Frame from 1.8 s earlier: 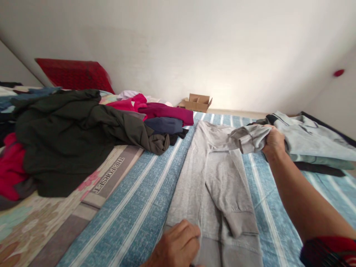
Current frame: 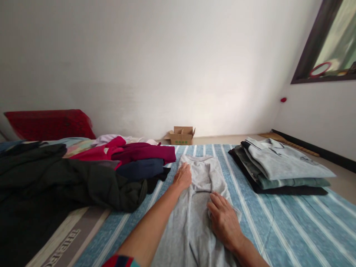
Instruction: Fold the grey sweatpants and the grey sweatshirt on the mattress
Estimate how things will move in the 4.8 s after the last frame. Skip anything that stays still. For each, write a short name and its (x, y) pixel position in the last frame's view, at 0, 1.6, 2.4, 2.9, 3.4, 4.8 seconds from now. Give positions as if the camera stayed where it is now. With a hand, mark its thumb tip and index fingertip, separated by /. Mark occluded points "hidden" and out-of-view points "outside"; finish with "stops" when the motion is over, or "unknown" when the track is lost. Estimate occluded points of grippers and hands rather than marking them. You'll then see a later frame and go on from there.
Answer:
left hand: (189, 172)/(192, 168) (177, 172)/(177, 174) (184, 165)/(185, 163) (189, 163)/(187, 164) (187, 172)/(188, 167) (190, 194)/(187, 186)
right hand: (216, 209)/(207, 209) (206, 223)/(195, 221) (208, 217)/(199, 213) (209, 218)/(199, 214) stops

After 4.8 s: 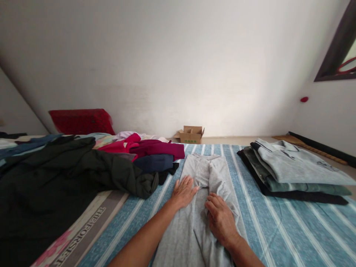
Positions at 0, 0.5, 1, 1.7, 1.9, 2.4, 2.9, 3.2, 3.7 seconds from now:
light grey sweatshirt: (201, 210) (202, 210) (204, 219) (208, 238) (209, 240) (211, 232) (210, 232) (208, 224) (210, 214)
left hand: (197, 188)/(194, 181) (198, 198)/(196, 186) (199, 217)/(196, 199) outside/(193, 236) outside/(193, 238) outside/(195, 266) outside/(191, 266) (194, 241)/(197, 225) (204, 190)/(206, 184)
right hand: (213, 210)/(204, 208) (214, 212)/(205, 207) (217, 211)/(208, 208) (240, 198)/(235, 190) (260, 195)/(259, 189) (263, 211)/(272, 202) (284, 213)/(284, 206) (250, 216)/(250, 203) (307, 213)/(309, 213)

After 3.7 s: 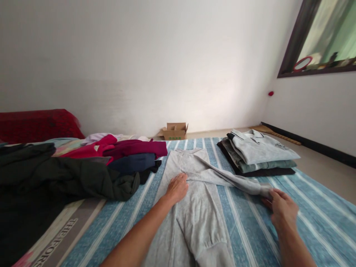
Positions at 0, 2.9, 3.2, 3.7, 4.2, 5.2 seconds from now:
light grey sweatshirt: (190, 205) (192, 190) (191, 192) stops
right hand: (266, 187)/(269, 187) (263, 183)/(268, 184) (263, 181)/(269, 183) (254, 185)/(250, 180) (241, 190)/(239, 196) (236, 186)/(239, 192)

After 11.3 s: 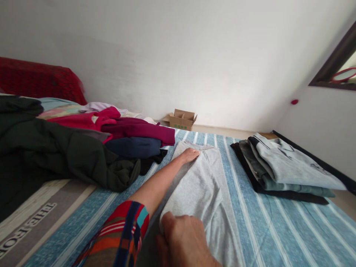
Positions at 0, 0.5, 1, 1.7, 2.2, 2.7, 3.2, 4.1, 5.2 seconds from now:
left hand: (202, 152)/(198, 159) (200, 158)/(200, 160) (200, 154)/(201, 155) (197, 150)/(198, 154) (196, 150)/(197, 155) (197, 150)/(197, 155) (196, 150)/(196, 155) (196, 149)/(196, 154) (199, 152)/(200, 151)
right hand: (165, 245)/(162, 239) (183, 234)/(181, 236) (221, 191)/(215, 186) (221, 193)/(213, 188) (218, 193)/(212, 193) (216, 190)/(211, 184) (222, 193)/(216, 193) (218, 192)/(215, 179) (225, 186)/(219, 185)

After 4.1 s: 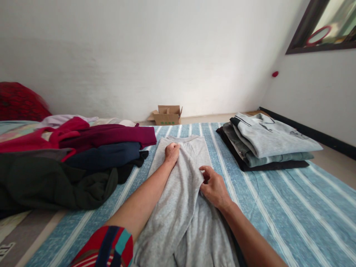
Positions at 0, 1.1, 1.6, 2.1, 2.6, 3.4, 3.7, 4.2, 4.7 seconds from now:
light grey sweatshirt: (184, 195) (183, 196) (183, 197) (181, 204) (182, 212) (179, 220) (177, 225) (176, 240) (177, 243)
left hand: (178, 144)/(180, 149) (183, 147)/(184, 145) (177, 153)/(179, 149) (172, 173)/(168, 175) (172, 177)/(165, 181) (151, 240)/(153, 229) (142, 235)/(142, 230) outside/(140, 227) outside/(137, 233)
right hand: (202, 184)/(199, 172) (209, 176)/(203, 176) (203, 183)/(199, 189) (203, 184)/(197, 186) (198, 188)/(190, 183) (187, 208)/(188, 178) (186, 211)/(189, 177) (186, 209)/(188, 176) (179, 229)/(180, 199)

